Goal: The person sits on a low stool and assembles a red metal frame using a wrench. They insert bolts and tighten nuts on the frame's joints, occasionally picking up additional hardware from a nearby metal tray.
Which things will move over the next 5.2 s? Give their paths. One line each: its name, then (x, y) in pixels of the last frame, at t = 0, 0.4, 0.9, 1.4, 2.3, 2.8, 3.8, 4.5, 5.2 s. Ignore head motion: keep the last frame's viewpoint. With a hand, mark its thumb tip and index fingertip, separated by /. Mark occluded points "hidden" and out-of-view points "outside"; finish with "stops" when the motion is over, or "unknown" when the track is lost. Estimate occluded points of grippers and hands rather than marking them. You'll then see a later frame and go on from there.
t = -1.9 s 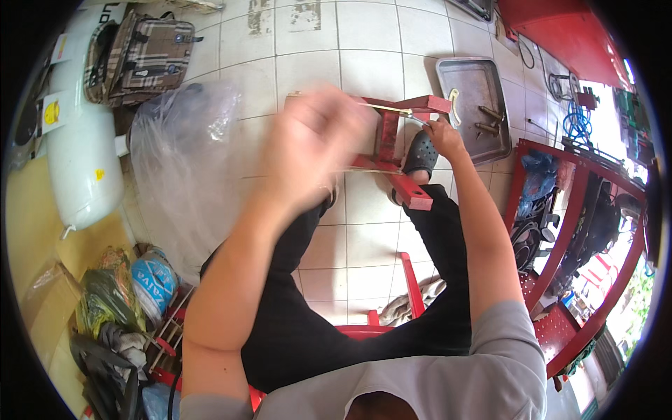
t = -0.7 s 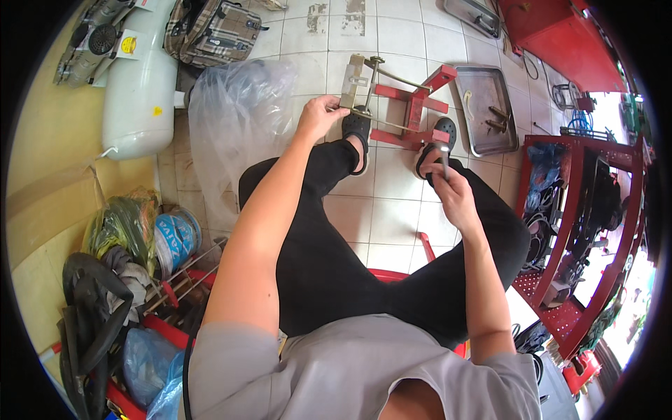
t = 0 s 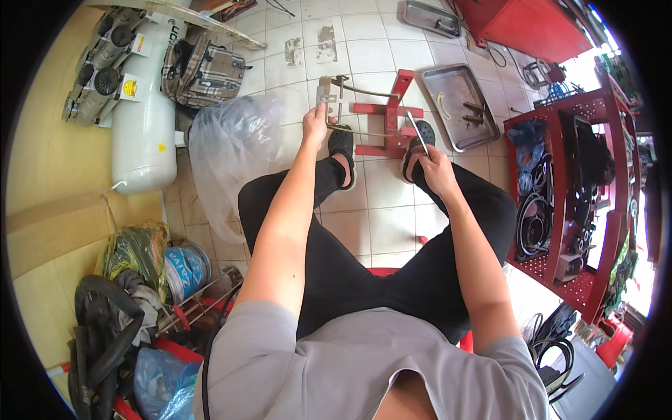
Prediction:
red metal frame with brass bracket: (378, 113) (382, 115) (375, 129) (365, 125) (362, 125) (364, 124) stops
silver wrench: (418, 134) (425, 134) (419, 141) (378, 168) (350, 162) (350, 160) (350, 161) (349, 160) (381, 179)
left hand: (325, 102)/(332, 110) (318, 107)/(332, 114) (319, 139)/(326, 144) (336, 150)/(336, 154) (337, 151)/(340, 157) (337, 151)/(339, 156) (336, 151)/(338, 157) (336, 152)/(338, 156) (344, 149)/(345, 151)
right hand: (422, 154)/(416, 154) (428, 152)/(421, 150) (422, 156)/(423, 156) (392, 178)/(395, 172) (368, 162)/(371, 163) (362, 162)/(370, 162) (360, 159)/(369, 162) (358, 160)/(371, 160) (393, 177)/(396, 177)

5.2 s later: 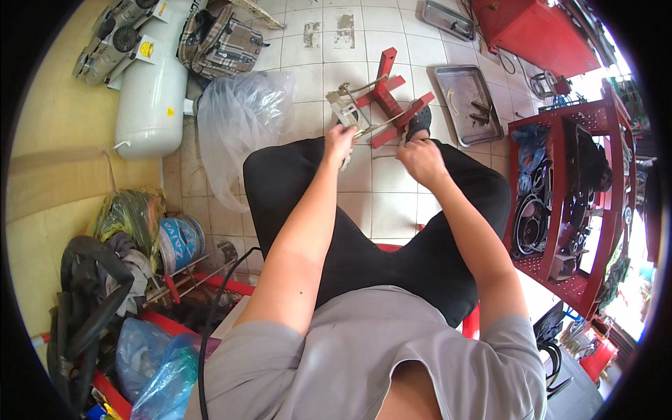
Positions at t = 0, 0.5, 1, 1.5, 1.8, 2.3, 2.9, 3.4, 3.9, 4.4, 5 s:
red metal frame with brass bracket: (378, 101) (403, 112) (402, 111) (404, 113) (397, 110) (403, 110) stops
silver wrench: (391, 156) (430, 133) (416, 140) (378, 129) (352, 137) (368, 140) (368, 141) (365, 142) (373, 143) (372, 141) (361, 140)
left hand: (355, 127)/(355, 130) (424, 155)/(423, 152) (377, 128)/(376, 130) (386, 129)/(388, 144) (351, 144)/(349, 148) (364, 152)/(362, 149) (367, 154)/(363, 151) (366, 152)/(367, 145) (375, 147)/(375, 148) (385, 148)/(381, 146) (366, 148)/(362, 139)
right hand: (402, 155)/(405, 156) (436, 147)/(432, 156) (425, 155)/(423, 160) (379, 157)/(386, 149) (385, 158)/(395, 154) (414, 141)/(418, 153) (413, 143)/(419, 153) stops

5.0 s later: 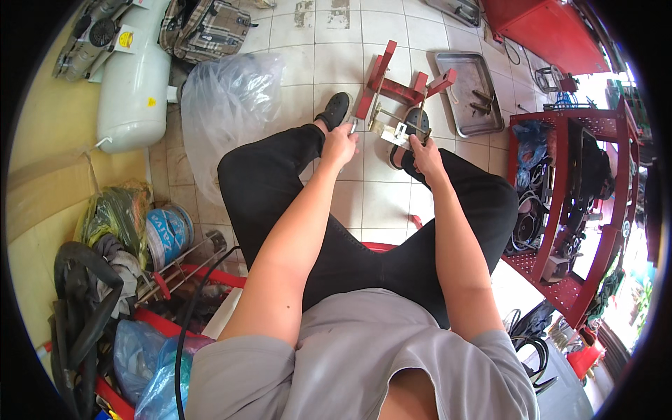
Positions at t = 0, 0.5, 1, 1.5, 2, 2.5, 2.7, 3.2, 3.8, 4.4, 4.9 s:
silver wrench: (352, 127) (358, 127) (358, 130) (360, 128) (364, 122) (363, 119) (360, 115) (367, 103) (372, 95) (381, 98) (374, 108)
left hand: (357, 136)/(352, 126) (363, 137)/(360, 125) (360, 140)/(359, 125) (362, 128)/(361, 128) (366, 122)/(362, 126) (366, 118)/(366, 125) (363, 119)/(362, 123) (363, 120)/(361, 112) (363, 123)/(365, 108) (373, 126)/(376, 111) (370, 127)/(369, 125)
right hand: (412, 134)/(418, 144) (409, 134)/(416, 144) (408, 134)/(416, 145) (407, 135)/(415, 144) (410, 134)/(417, 143) (410, 134)/(417, 143) (407, 132)/(414, 142) (408, 133)/(414, 143) (407, 132)/(413, 141) (388, 69)/(404, 69) (372, 75)/(374, 75)

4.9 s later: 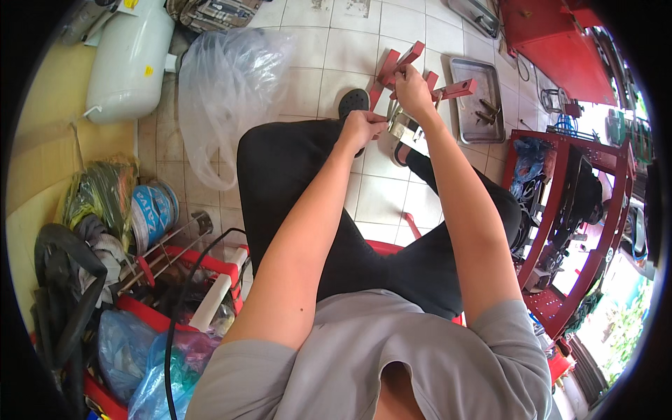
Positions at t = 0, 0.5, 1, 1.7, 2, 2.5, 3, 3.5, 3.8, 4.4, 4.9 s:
silver wrench: (394, 105) (396, 102) (392, 112) (379, 115) (382, 122) (369, 145) (373, 136) (387, 121) (394, 105) (395, 110) (387, 134)
left hand: (386, 123)/(385, 121) (386, 120)/(383, 119) (387, 124)/(381, 121) (375, 122)/(376, 116) (379, 125)/(377, 122) (381, 122)/(373, 129) (380, 125)/(377, 125) (386, 123)/(385, 124) (387, 123)/(383, 123) (391, 130)/(388, 129) (381, 125)/(384, 131)
right hand: (398, 72)/(398, 72) (399, 75)/(405, 70) (387, 87)/(392, 88) (385, 157)/(384, 162) (364, 117)/(387, 106) (346, 153)/(343, 174) (353, 135)/(350, 140) (369, 180)/(370, 176) (396, 86)/(400, 89) (401, 93)/(401, 92) (389, 139)/(395, 146)

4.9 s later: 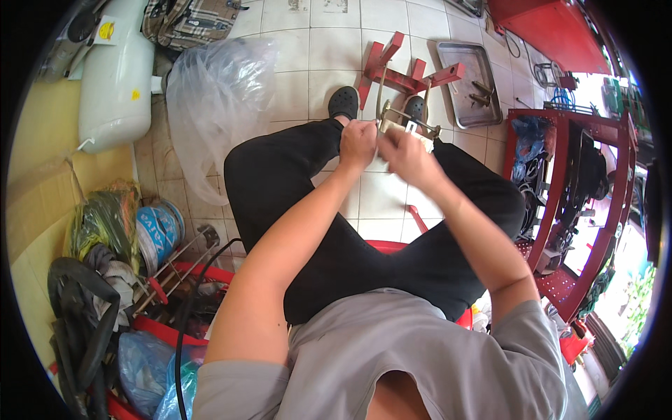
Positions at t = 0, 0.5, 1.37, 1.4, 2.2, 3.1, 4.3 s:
silver wrench: (378, 132) (370, 141) (369, 141) (370, 146) (392, 166) (372, 155) (374, 151)
right hand: (378, 138)/(386, 144) (358, 166)/(351, 170) (348, 148)/(347, 148) (349, 151)/(347, 154) (385, 167)/(374, 164) (381, 131)/(379, 130) (381, 131)/(381, 131)

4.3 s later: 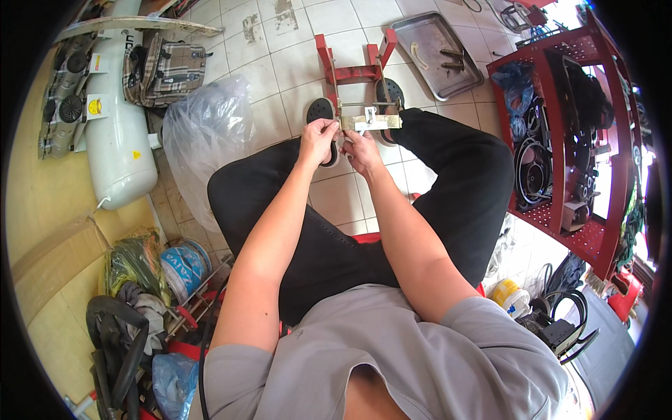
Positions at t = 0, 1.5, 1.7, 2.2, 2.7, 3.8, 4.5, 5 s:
silver wrench: (345, 149) (357, 148) (373, 149) (395, 95) (390, 109) (388, 115) stops
left hand: (337, 124)/(338, 126) (335, 115)/(331, 114) (335, 103)/(330, 97) (373, 106)/(364, 104) (367, 114)/(365, 112) (370, 113)/(368, 113) (368, 113)/(366, 114) (366, 112)/(363, 114)
right hand: (346, 128)/(348, 128) (337, 151)/(337, 159) (359, 154)/(368, 161) (390, 103)/(398, 113) (384, 129)/(399, 106) (383, 136)/(405, 100) stops

